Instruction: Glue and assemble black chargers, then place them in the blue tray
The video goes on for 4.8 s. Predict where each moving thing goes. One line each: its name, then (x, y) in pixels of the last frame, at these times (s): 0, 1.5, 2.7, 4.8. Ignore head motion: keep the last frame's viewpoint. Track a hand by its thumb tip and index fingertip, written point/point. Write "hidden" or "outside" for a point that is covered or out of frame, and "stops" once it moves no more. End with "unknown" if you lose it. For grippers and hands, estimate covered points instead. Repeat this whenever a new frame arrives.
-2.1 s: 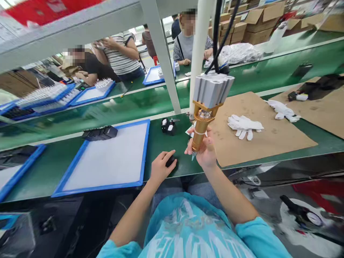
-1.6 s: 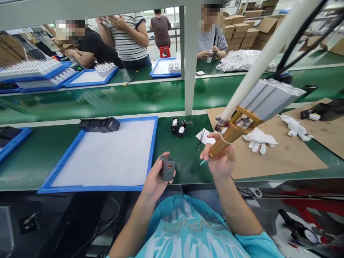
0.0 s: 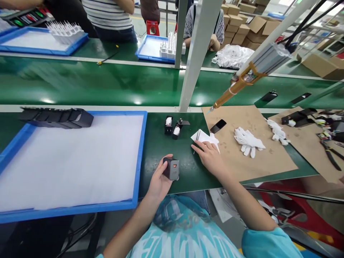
black charger with orange port: (171, 168) (171, 173) (91, 162) (91, 162)
black tweezers: (197, 139) (198, 145) (199, 148) outside
left hand: (167, 161)/(171, 156) (171, 171)/(169, 160) (195, 162)/(194, 160) outside
right hand: (200, 151)/(192, 147) (195, 160)/(190, 157) (209, 136)/(204, 132) unknown

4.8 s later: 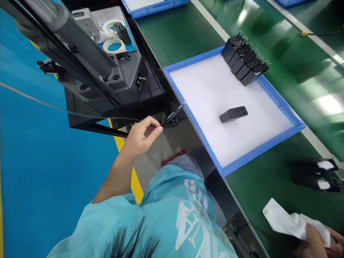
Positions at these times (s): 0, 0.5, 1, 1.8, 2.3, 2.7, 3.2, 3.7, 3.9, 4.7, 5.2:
open black charger with white insert: hidden hidden hidden hidden hidden outside outside outside outside (336, 180) (336, 180)
open black charger with white insert: (317, 167) (317, 167) (317, 167) (317, 167) (304, 159) outside stops
black tweezers: (173, 115) (254, 142) (315, 196) (307, 201) stops
white tissue: hidden (291, 207) outside stops
left hand: (162, 128)/(159, 130) (218, 143)/(213, 142) (263, 173)/(251, 170) (294, 157)/(337, 159) (296, 167)/(301, 153) outside (323, 133)/(338, 126) (305, 161)/(324, 157) (310, 172)/(338, 173) outside (292, 208)/(305, 203)

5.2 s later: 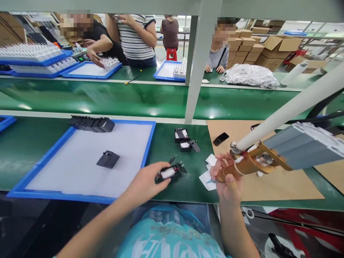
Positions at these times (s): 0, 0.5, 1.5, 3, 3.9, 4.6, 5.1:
gold and grey glue dispenser: (266, 159) (266, 183) (201, 166) (211, 166) (256, 176) (253, 170) (247, 165)
black charger with orange port: (169, 173) (175, 198) (154, 190) (162, 187) (178, 191) (175, 185) (150, 196)
left hand: (168, 175)/(171, 165) (182, 194)/(186, 170) (171, 190)/(168, 178) (176, 189)/(175, 179) (174, 184)/(182, 173) (179, 184)/(182, 174) (162, 170)/(169, 167)
right hand: (229, 174)/(223, 161) (224, 180)/(218, 159) (199, 174)/(190, 161) (212, 182)/(193, 158) (242, 185)/(217, 168) (239, 182)/(215, 166) (238, 179)/(217, 163)

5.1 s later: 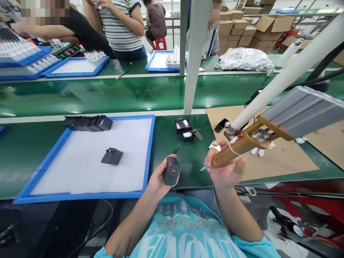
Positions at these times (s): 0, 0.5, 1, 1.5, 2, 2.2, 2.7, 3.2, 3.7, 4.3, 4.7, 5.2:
gold and grey glue dispenser: (262, 133) (258, 129) (252, 109) (241, 89) (241, 74) stops
black charger with orange port: (171, 171) (135, 166) (150, 164) (148, 156) (146, 159) (144, 160) (144, 161) (143, 161) (143, 162) (144, 160) stops
black tweezers: (176, 150) (176, 150) (176, 150) (176, 150) (170, 161) (176, 155) (174, 165) (174, 165) (185, 174) (171, 166) (171, 168) (170, 172)
left hand: (168, 160)/(175, 157) (129, 159)/(137, 153) (144, 156)/(152, 151) (141, 151)/(147, 146) (139, 154)/(145, 149) (137, 154)/(144, 149) (136, 157)/(143, 149) (135, 158)/(141, 150) (135, 157)/(143, 149) (137, 155)/(144, 148) (138, 153)/(145, 148) (140, 154)/(146, 149)
right hand: (245, 157)/(223, 146) (239, 153)/(218, 142) (216, 136)/(220, 127) (210, 129)/(225, 113) (177, 159)/(172, 158) (176, 160)/(173, 157) (171, 171)/(175, 165) (172, 169)/(176, 165) (177, 174)/(179, 172) (166, 171)/(164, 174) (160, 184)/(150, 175) (167, 176)/(158, 163)

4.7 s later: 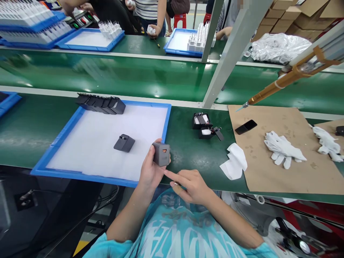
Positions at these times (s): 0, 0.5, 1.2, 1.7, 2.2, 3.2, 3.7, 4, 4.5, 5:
black charger with orange port: (162, 154) (163, 154) (159, 160) (129, 143) (127, 104) (132, 109) stops
open black charger with white insert: (188, 71) (188, 71) (188, 71) (188, 71) (188, 71) (196, 110) (215, 185) (206, 197) (196, 183) (194, 182)
black tweezers: (189, 169) (189, 174) (201, 151) (199, 153) (200, 153) (210, 150) (203, 158) stops
left hand: (153, 145)/(160, 140) (155, 146)/(161, 141) (157, 152)/(156, 141) (138, 144)/(135, 136) (135, 108)/(131, 100) (177, 117)/(180, 108) (181, 158)/(187, 148) (183, 174)/(185, 156) (184, 171)/(183, 154) (185, 174)/(180, 154)
right hand: (174, 182)/(165, 170) (182, 175)/(174, 159) (199, 154)/(198, 145) (198, 155)/(196, 148) (198, 155)/(194, 148) (200, 153)/(197, 144) (196, 159)/(193, 149) (197, 157)/(186, 154) (199, 173)/(199, 161) (193, 178)/(194, 155)

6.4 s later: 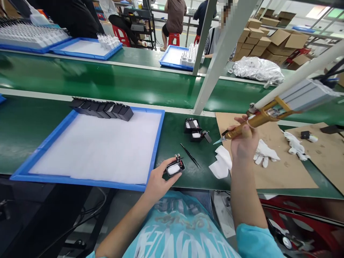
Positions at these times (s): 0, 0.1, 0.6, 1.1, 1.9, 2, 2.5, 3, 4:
gold and grey glue dispenser: (274, 112) (281, 123) (275, 137) (278, 139) (273, 138) (272, 139) (273, 141) (279, 136) (279, 139)
open black charger with white insert: (174, 168) (176, 169) (177, 171) (178, 172) (183, 173) (183, 172) (163, 157) (134, 155) (135, 156)
left hand: (179, 173)/(176, 160) (179, 174)/(177, 161) (181, 175)/(180, 163) (181, 177)/(181, 164) (189, 174)/(185, 164) (189, 174)/(184, 164) (167, 159)/(162, 151) (138, 151)/(140, 144) (138, 153)/(138, 149)
right hand: (246, 123)/(245, 118) (246, 135)/(240, 126) (233, 160)/(213, 143) (234, 161)/(215, 150) (231, 163)/(209, 146) (230, 163)/(209, 149) (248, 162)/(218, 144) (255, 156)/(231, 141) (252, 157)/(232, 142)

